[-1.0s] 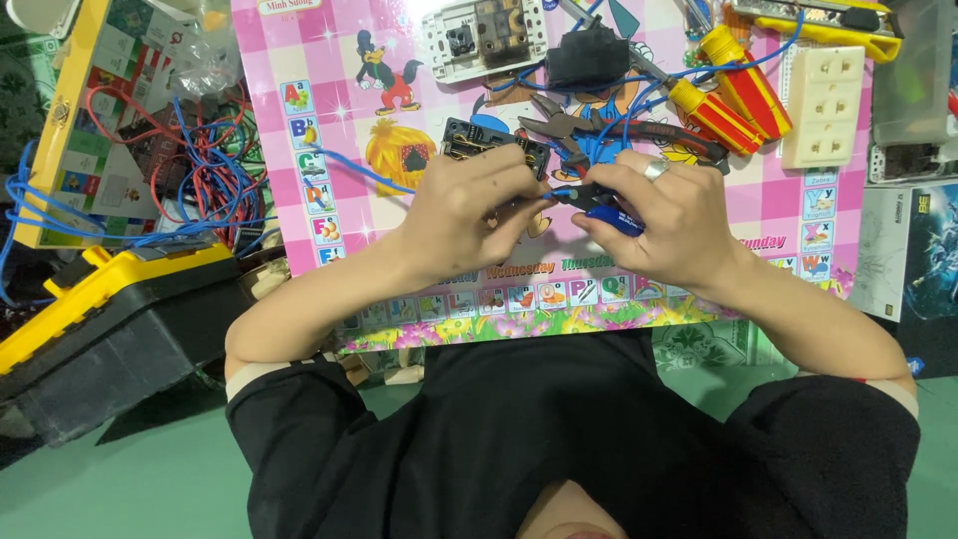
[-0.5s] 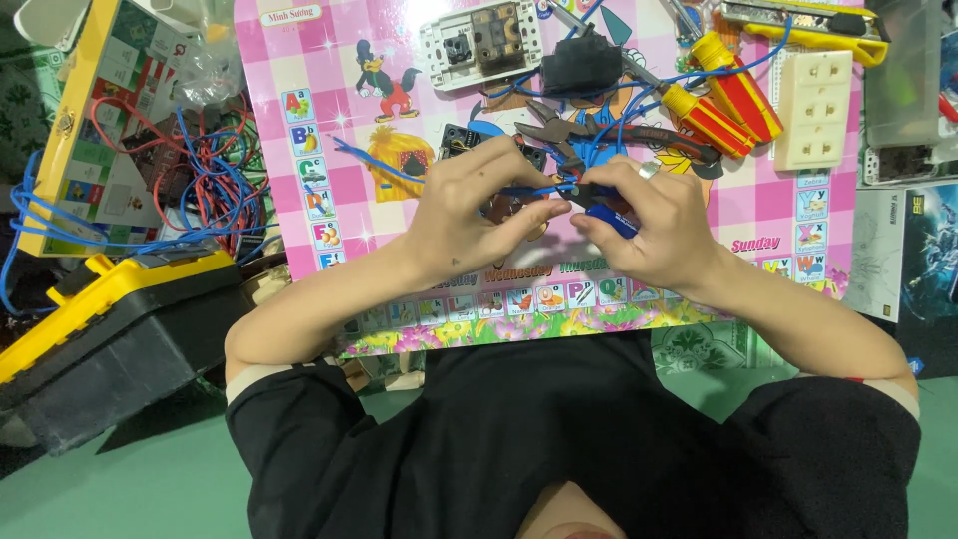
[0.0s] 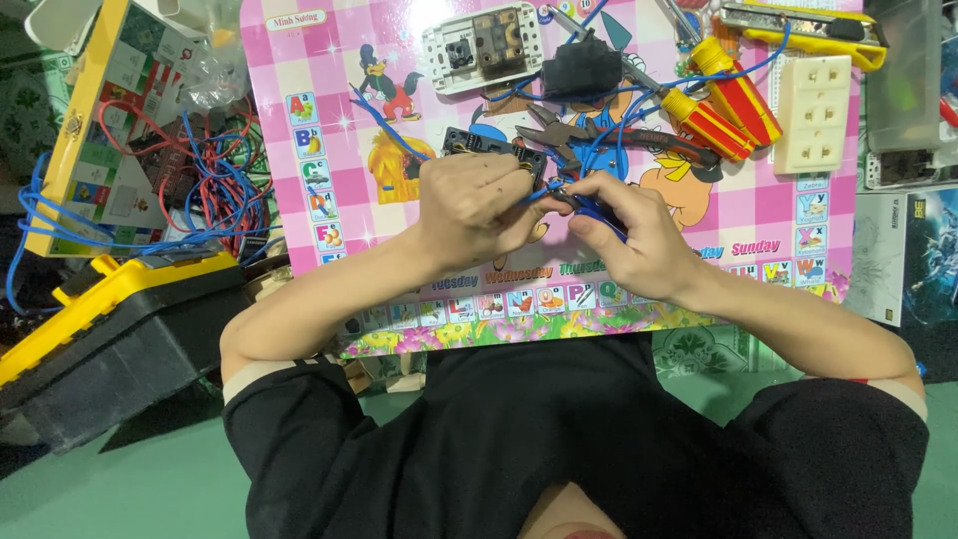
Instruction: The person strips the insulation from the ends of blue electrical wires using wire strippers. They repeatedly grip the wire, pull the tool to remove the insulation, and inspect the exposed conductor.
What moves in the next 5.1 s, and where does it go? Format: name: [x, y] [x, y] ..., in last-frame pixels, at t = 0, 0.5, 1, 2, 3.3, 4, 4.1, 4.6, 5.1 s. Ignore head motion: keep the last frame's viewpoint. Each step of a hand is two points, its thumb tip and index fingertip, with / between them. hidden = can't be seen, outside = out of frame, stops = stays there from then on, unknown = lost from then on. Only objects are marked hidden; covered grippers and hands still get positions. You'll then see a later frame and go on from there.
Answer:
blue-handled wire strippers: [594, 210] [584, 205] [625, 175] [609, 183] [604, 181] stops
short blue electrical wire: [422, 157] [418, 156] [407, 150] [402, 149] [407, 153] [404, 155] [404, 155] [405, 157] [398, 160]
left hand: [558, 195]/[515, 216] [559, 196]/[497, 220] [536, 159]/[531, 149] [541, 159]/[540, 144] [541, 151]/[536, 146] [538, 153]/[537, 145] stops
right hand: [572, 213]/[556, 206] [586, 215]/[559, 213] [623, 193]/[593, 162] [601, 195]/[595, 148] [600, 191]/[593, 143] [600, 189]/[592, 145] [604, 188]/[594, 144] [598, 192]/[590, 148] [591, 187]/[583, 141]

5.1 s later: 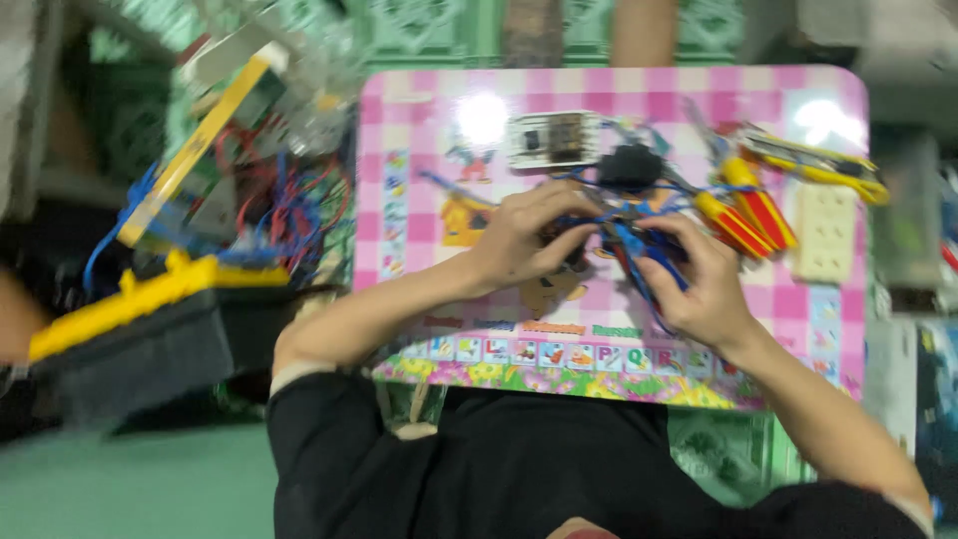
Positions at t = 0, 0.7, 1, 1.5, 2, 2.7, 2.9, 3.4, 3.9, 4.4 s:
blue-handled wire strippers: [647, 249] [647, 250] [654, 259] [654, 256] [651, 257] [647, 258] [647, 260] [650, 265] [641, 278] [643, 274]
short blue electrical wire: [488, 205] [485, 198] [493, 198] [496, 202] [502, 201] [504, 203] [504, 205] [486, 232] [557, 258] [473, 260]
left hand: [604, 225]/[606, 213] [601, 221]/[602, 213] [601, 225]/[610, 223] [596, 218]/[613, 226] [598, 221]/[610, 219] [603, 228]/[610, 228] [601, 228]/[608, 230] [605, 233]/[610, 233] [606, 256]/[604, 256] [589, 249]/[592, 256]
right hand: [638, 257]/[636, 220] [640, 260]/[645, 226] [641, 263]/[641, 230] [642, 257]/[645, 222] [638, 258]/[642, 224] [635, 260]/[639, 219] [631, 260]/[640, 220] [630, 269]/[648, 237] [621, 281]/[639, 260] [620, 278]/[625, 245]

